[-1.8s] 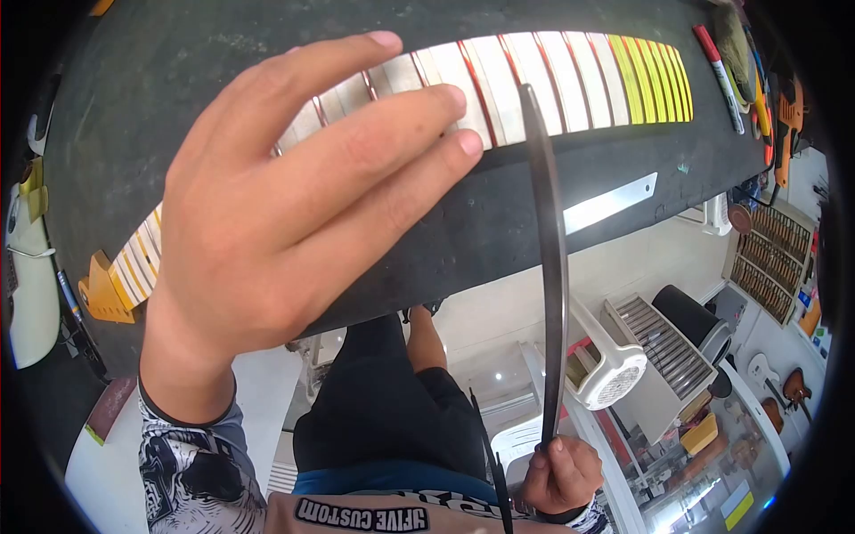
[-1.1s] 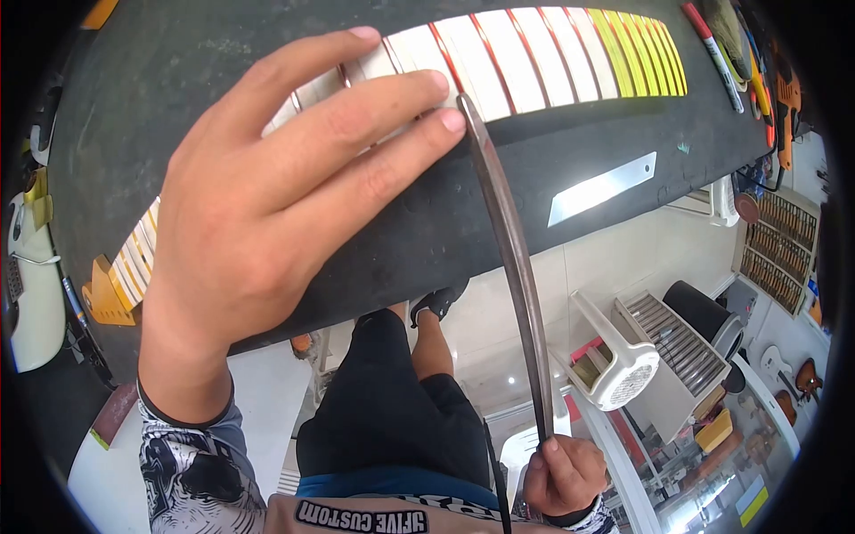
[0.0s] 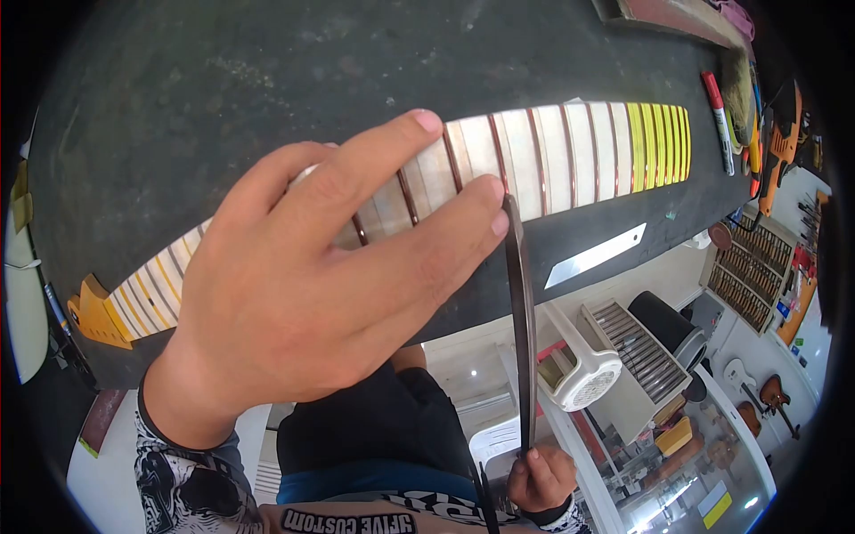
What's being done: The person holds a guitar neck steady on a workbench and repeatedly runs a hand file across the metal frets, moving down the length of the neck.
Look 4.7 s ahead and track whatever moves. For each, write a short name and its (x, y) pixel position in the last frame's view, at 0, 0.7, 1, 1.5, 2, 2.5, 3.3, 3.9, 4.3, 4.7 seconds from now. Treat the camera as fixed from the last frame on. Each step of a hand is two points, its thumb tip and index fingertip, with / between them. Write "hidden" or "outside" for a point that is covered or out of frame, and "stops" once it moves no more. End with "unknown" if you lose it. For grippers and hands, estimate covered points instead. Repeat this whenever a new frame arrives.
long metal hand file: (522, 314) (518, 287) (521, 245) (515, 247) (508, 283) (537, 271) (487, 241) (490, 304) (492, 213) (500, 310)
left hand: (423, 255)/(468, 214) (417, 255)/(481, 209) (379, 233)/(484, 208) (373, 234)/(474, 208) (377, 230)/(472, 207) (378, 229)/(477, 209) (381, 238)/(469, 214) (382, 243)/(475, 209) (389, 253)/(467, 207) (399, 254)/(464, 203)
right hand: (524, 460)/(532, 445) (522, 462)/(528, 449) (521, 403)/(537, 373) (513, 418)/(525, 396) (511, 450)/(520, 438) (513, 458)/(529, 435) (514, 447)/(528, 421) (517, 466)/(528, 448) (519, 388)/(526, 338) (519, 465)/(530, 448)

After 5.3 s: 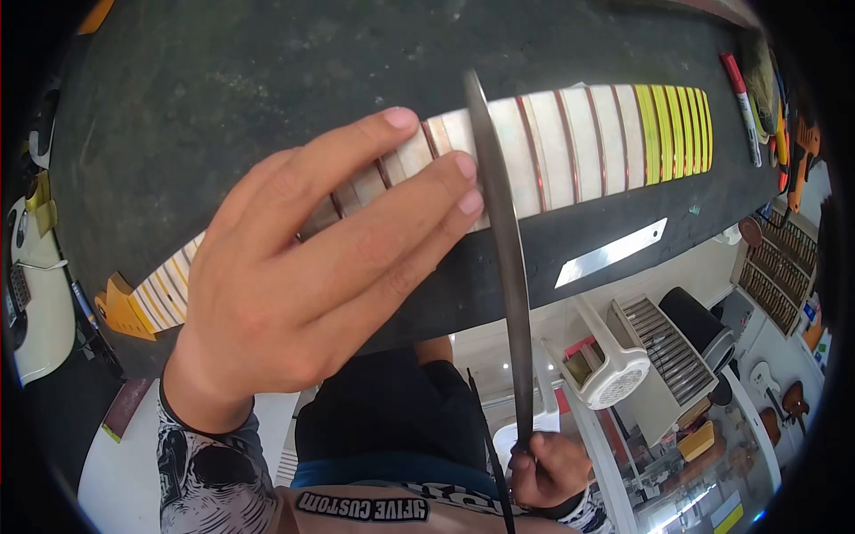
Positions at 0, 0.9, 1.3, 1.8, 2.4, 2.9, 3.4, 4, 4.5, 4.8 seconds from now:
long metal hand file: (510, 260) (506, 293) (499, 246) (504, 240) (549, 274) (514, 289) (502, 251) (501, 254) (509, 305) (549, 276)
left hand: (389, 254)/(447, 195) (375, 226)/(468, 217) (378, 234)/(460, 217) (379, 233)/(460, 213) (363, 230)/(461, 214) (359, 222)/(465, 211) (365, 233)/(454, 212) (367, 229)/(460, 212) (367, 229)/(459, 210) (373, 230)/(471, 222)
right hand: (523, 454)/(534, 433) (522, 459)/(531, 444) (520, 446)/(532, 426) (520, 438)/(530, 418) (523, 464)/(541, 437) (518, 464)/(530, 446) (514, 423)/(523, 389) (519, 419)/(526, 386) (511, 460)/(527, 446) (522, 454)/(546, 440)

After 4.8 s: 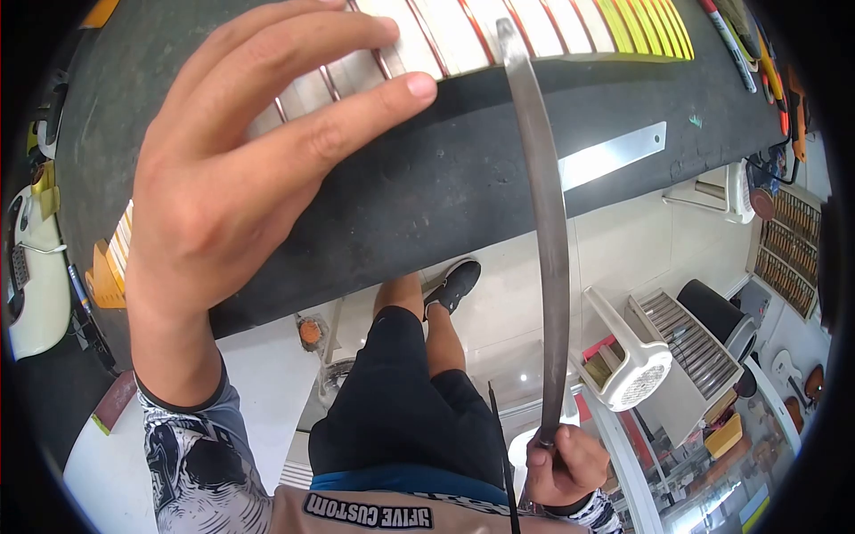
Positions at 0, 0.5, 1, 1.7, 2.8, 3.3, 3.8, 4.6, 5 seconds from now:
long metal hand file: (550, 224) (541, 216) (528, 240) (507, 223) (572, 218) (530, 231) (542, 251) (551, 280) (535, 152)
left hand: (317, 123)/(412, 83) (318, 131)/(354, 4) (333, 163)/(412, 86) (341, 179)/(397, 82) (359, 169)/(407, 58) (395, 184)/(439, 64) (399, 196)/(443, 65) stops
right hand: (536, 449)/(565, 425) (536, 446)/(562, 421) (536, 455)/(555, 434) (541, 456)/(553, 431) (563, 444)/(584, 423) (564, 454)/(577, 434) (558, 456)/(570, 437) (552, 461)/(561, 445) (556, 399)/(577, 354)

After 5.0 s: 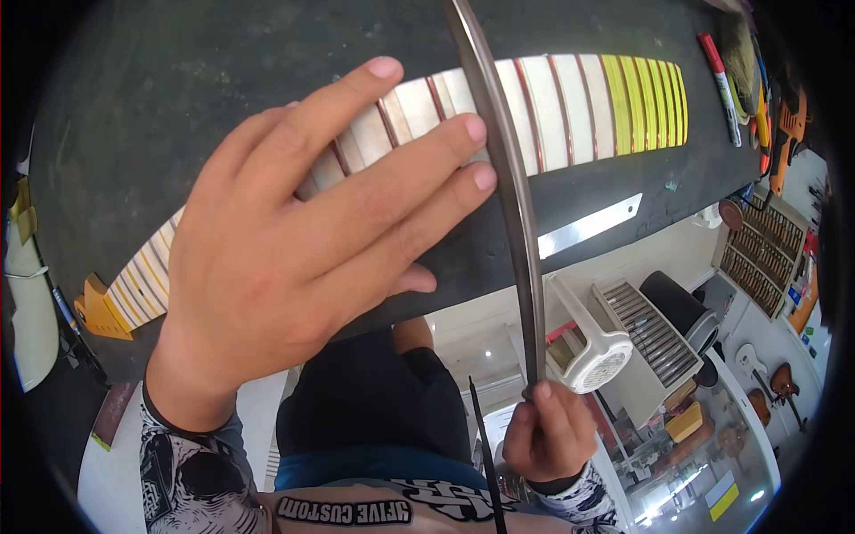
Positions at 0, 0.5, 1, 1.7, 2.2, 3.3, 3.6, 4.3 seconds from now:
long metal hand file: (517, 200) (511, 210) (510, 231) (509, 213) (572, 220) (509, 194) (552, 190) (490, 237)
left hand: (413, 275)/(457, 177) (395, 243)/(449, 157) (416, 286)/(466, 184) (420, 290)/(467, 185) (406, 276)/(464, 180) (390, 251)/(447, 162) (405, 283)/(455, 178) (412, 292)/(449, 178)
right hand: (521, 406)/(538, 381) (515, 385)/(528, 353) (515, 426)/(526, 414) (513, 401)/(524, 378) (539, 409)/(558, 392) (517, 342)/(533, 300) (537, 390)/(553, 357) (519, 437)/(531, 418)

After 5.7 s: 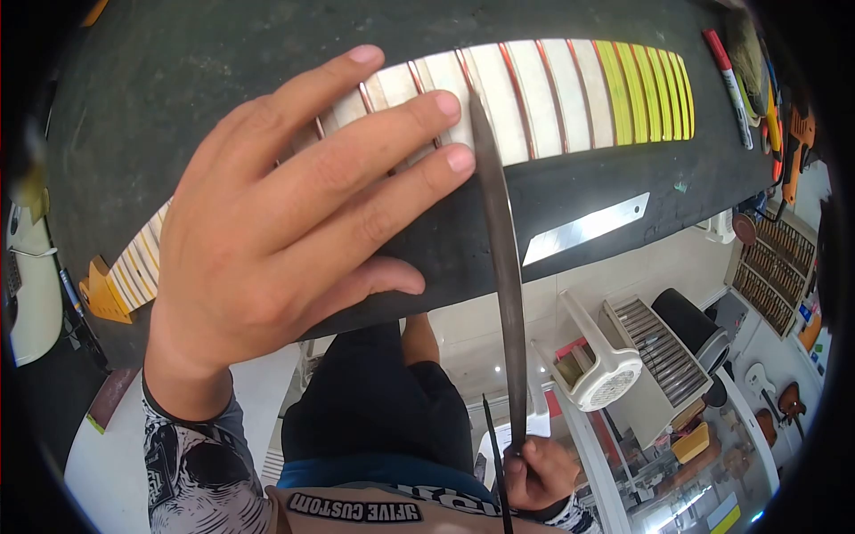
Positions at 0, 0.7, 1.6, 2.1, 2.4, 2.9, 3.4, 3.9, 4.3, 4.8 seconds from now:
long metal hand file: (506, 264) (506, 227) (509, 240) (509, 269) (481, 175) (504, 270) (507, 259) (528, 274) (509, 265) (492, 195)
left hand: (405, 290)/(439, 160) (404, 290)/(433, 160) (412, 288)/(431, 165) (414, 292)/(432, 168) (417, 292)/(430, 161) (402, 277)/(434, 152) (413, 271)/(465, 171) (399, 268)/(455, 168) (402, 276)/(454, 162) (401, 289)/(447, 159)
right hand: (514, 457)/(524, 442) (516, 444)/(524, 426) (529, 451)/(541, 430) (529, 460)/(539, 440) (518, 421)/(533, 379) (517, 459)/(531, 439) (532, 469)/(542, 443) (544, 468)/(549, 440) (519, 454)/(535, 436) (503, 399)/(519, 363)

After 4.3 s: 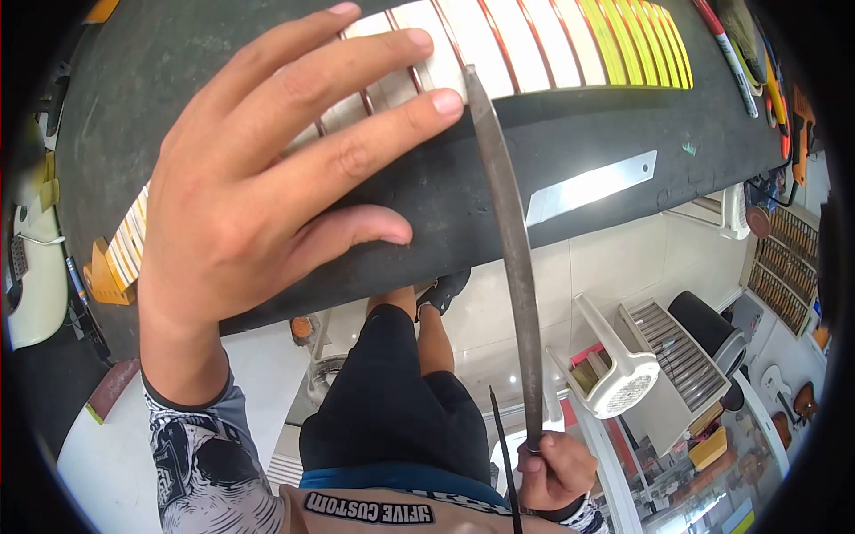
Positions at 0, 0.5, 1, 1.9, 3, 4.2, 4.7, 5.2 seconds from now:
long metal hand file: (516, 247) (489, 160) (500, 215) (579, 203) (600, 206) (582, 165) (558, 206) (546, 221)
left hand: (389, 233)/(436, 102) (387, 246)/(428, 98) (383, 249)/(427, 102) (347, 170)/(356, 37) (312, 157)/(298, 45) (337, 161)/(342, 40) (328, 162)/(332, 32) (329, 157)/(339, 25)
right hand: (529, 455)/(548, 435) (509, 387)/(525, 338) (515, 441)/(529, 418) (554, 447)/(566, 402) (510, 448)/(536, 415) (587, 390)/(593, 300) (553, 454)/(564, 413) (546, 460)/(555, 421)

